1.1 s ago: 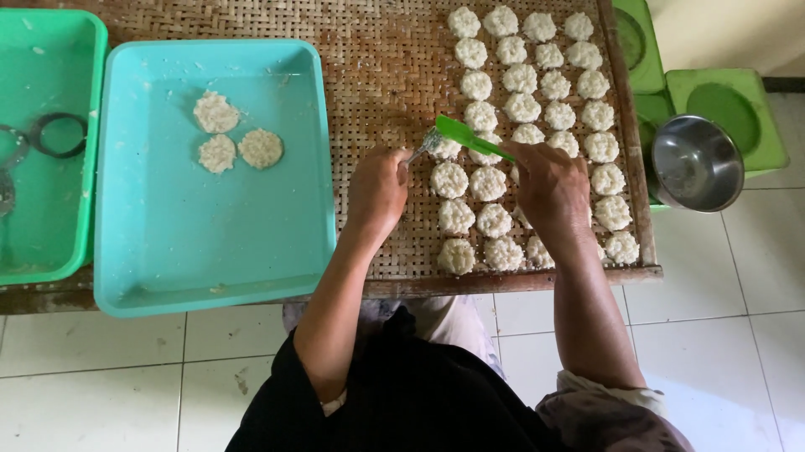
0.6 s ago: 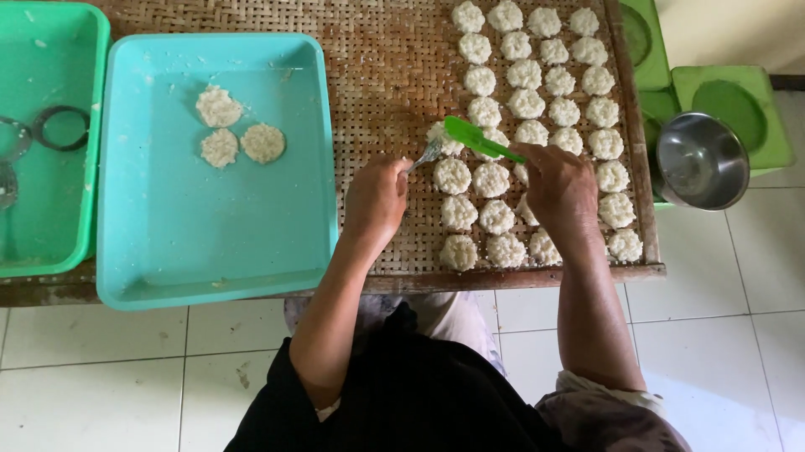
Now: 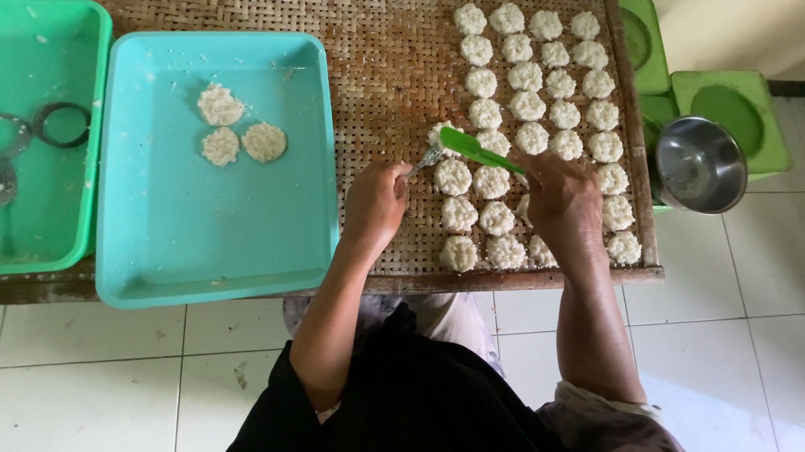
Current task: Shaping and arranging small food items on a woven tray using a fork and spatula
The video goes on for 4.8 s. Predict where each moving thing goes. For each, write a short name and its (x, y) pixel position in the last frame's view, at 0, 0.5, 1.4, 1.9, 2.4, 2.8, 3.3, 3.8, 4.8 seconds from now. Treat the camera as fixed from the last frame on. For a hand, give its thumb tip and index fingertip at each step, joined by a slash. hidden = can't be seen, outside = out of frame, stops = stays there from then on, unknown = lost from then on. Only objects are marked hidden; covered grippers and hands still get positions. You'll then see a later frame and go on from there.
metal fork: (424, 161) (411, 146) (422, 150) (411, 148) (407, 145) (399, 146) stops
green plastic spatula: (478, 151) (470, 133) (486, 145) (497, 119) (475, 108) (462, 106) (453, 111) (453, 129) (473, 130)
left hand: (400, 181)/(407, 170) (388, 174)/(395, 159) (398, 175)/(405, 162) (387, 175)/(394, 161) (382, 174)/(389, 160) (372, 176)/(385, 157) (374, 174)/(385, 157) (365, 176)/(371, 161) (368, 175)/(374, 159)
right hand: (532, 160)/(516, 155) (517, 135)/(505, 138) (544, 151)/(522, 150) (555, 130)/(533, 127) (542, 109)/(516, 107) (515, 90)/(493, 93) (500, 93)/(472, 102) (499, 126)/(489, 129) (530, 110)/(511, 113)

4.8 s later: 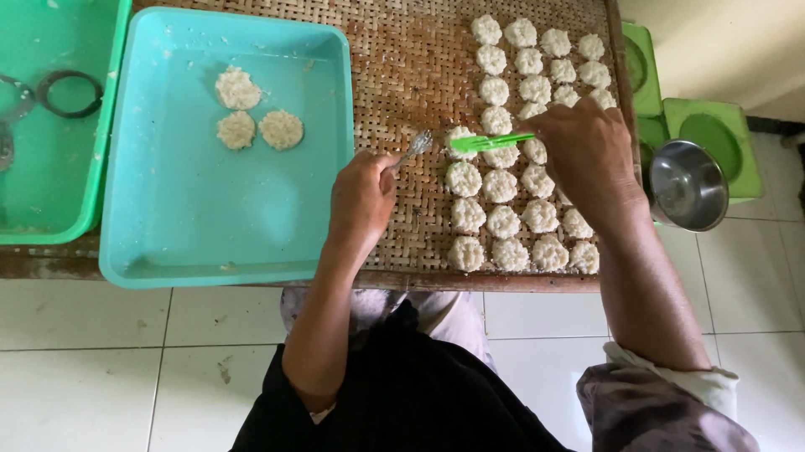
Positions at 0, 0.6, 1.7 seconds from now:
metal fork: (414, 148) (425, 152) (434, 162)
left hand: (385, 176)/(392, 161) (395, 178)/(402, 166) (406, 185)/(414, 174)
right hand: (543, 128)/(524, 128) (551, 131)/(540, 134) (547, 151)/(533, 148)

